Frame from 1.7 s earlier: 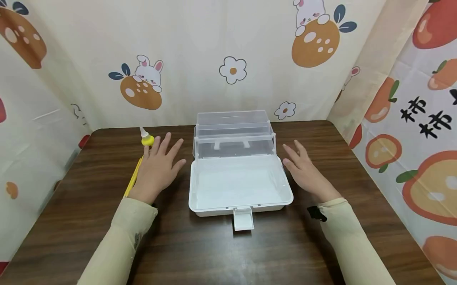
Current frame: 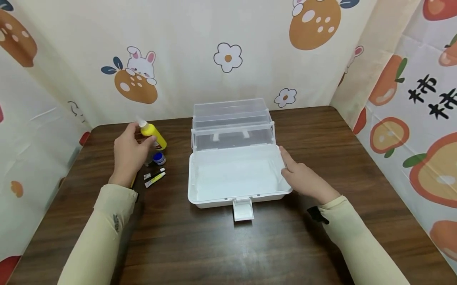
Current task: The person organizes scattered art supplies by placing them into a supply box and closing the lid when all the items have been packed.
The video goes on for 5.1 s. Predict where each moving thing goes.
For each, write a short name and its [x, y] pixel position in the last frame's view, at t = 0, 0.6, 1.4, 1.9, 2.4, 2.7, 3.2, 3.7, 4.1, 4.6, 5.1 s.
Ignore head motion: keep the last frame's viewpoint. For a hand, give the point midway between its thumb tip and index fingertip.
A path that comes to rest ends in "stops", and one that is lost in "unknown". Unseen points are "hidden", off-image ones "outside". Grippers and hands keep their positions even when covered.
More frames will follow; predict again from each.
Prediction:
yellow glue bottle: [153, 135] [183, 146] [204, 173] [217, 182] [235, 182] [246, 185] [248, 190] [232, 187] stops
thick yellow paintbrush: [131, 180] [131, 180] [131, 180] [131, 180] [131, 180] [131, 180] [131, 180] [131, 180] [131, 180] [131, 177] [133, 165]
left hand: [148, 131] [178, 142] [207, 175] [220, 184] [233, 187] [234, 186] [239, 186] [223, 153] [139, 154] [131, 176] [133, 162]

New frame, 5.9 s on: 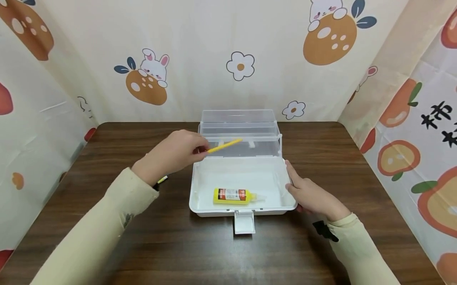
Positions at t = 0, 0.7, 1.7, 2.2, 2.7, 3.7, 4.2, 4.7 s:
thick yellow paintbrush: [211, 150] [250, 156] [244, 153] stops
thin yellow paintbrush: hidden [136, 174] [136, 174] [136, 174] [132, 180] [147, 159] [173, 158] [205, 154]
left hand: [209, 157] [242, 154] [190, 149] [136, 172] [129, 183] [142, 163] [169, 161] [200, 157]

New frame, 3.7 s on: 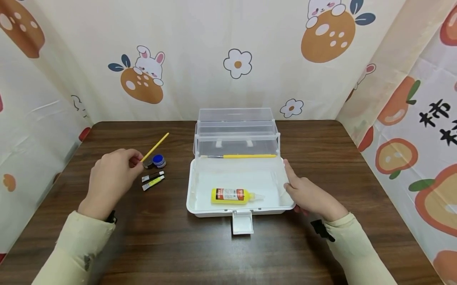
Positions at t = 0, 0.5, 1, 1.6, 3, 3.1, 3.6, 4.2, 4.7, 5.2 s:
thin yellow paintbrush: [143, 160] [170, 158] [202, 154] [239, 155] [242, 160] stops
left hand: [138, 163] [166, 161] [198, 157] [233, 154] [240, 161] [239, 157] [187, 134] [153, 175] [153, 177] [155, 173]

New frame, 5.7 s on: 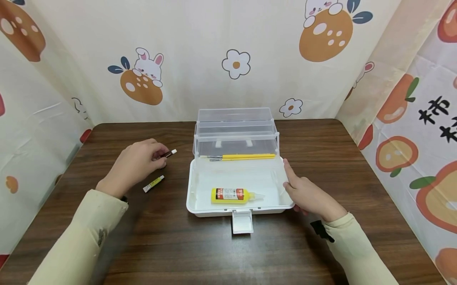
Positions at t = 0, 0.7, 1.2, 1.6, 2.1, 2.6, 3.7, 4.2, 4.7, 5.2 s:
brown paint tube: [166, 154] [194, 129] [217, 126] [224, 128] stops
yellow paint tube: [154, 183] [154, 183] [154, 183] [154, 183] [154, 183] [154, 183] [158, 178] [161, 175] [173, 159] [195, 136]
left hand: [164, 157] [193, 132] [215, 129] [222, 130] [223, 131] [202, 133] [159, 181] [162, 176] [174, 158] [196, 138]

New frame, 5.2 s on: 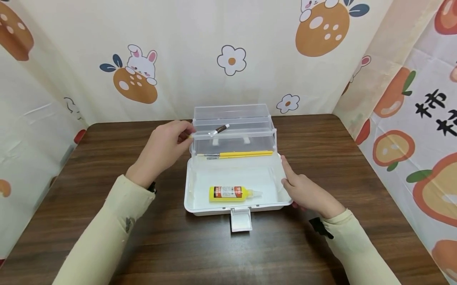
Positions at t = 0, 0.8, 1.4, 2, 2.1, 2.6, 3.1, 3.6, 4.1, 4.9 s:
yellow paint tube: [191, 135] [229, 115] [248, 122] [246, 124] [246, 124] [241, 128] stops
brown paint pot: [143, 162] [143, 162] [143, 162] [143, 162] [143, 162] [143, 161] [143, 160] [142, 160] [142, 146] [191, 109]
left hand: [192, 137] [232, 116] [250, 123] [250, 125] [249, 123] [212, 123] [163, 142] [145, 161] [143, 145] [195, 108]

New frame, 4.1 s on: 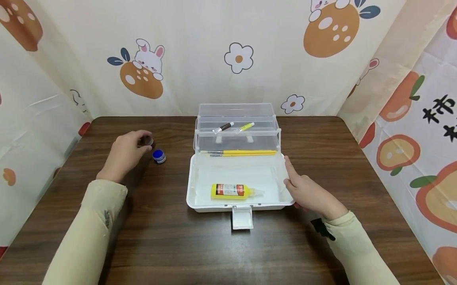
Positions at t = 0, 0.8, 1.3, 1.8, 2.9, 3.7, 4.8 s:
brown paint pot: [147, 142] [198, 106] [210, 107] [214, 111] [215, 112] [215, 112] hidden
blue paint pot: [159, 156] hidden hidden hidden [157, 155] [167, 131] [238, 109]
left hand: [148, 141] [201, 105] [213, 107] [217, 111] [163, 152] [173, 131] [242, 110]

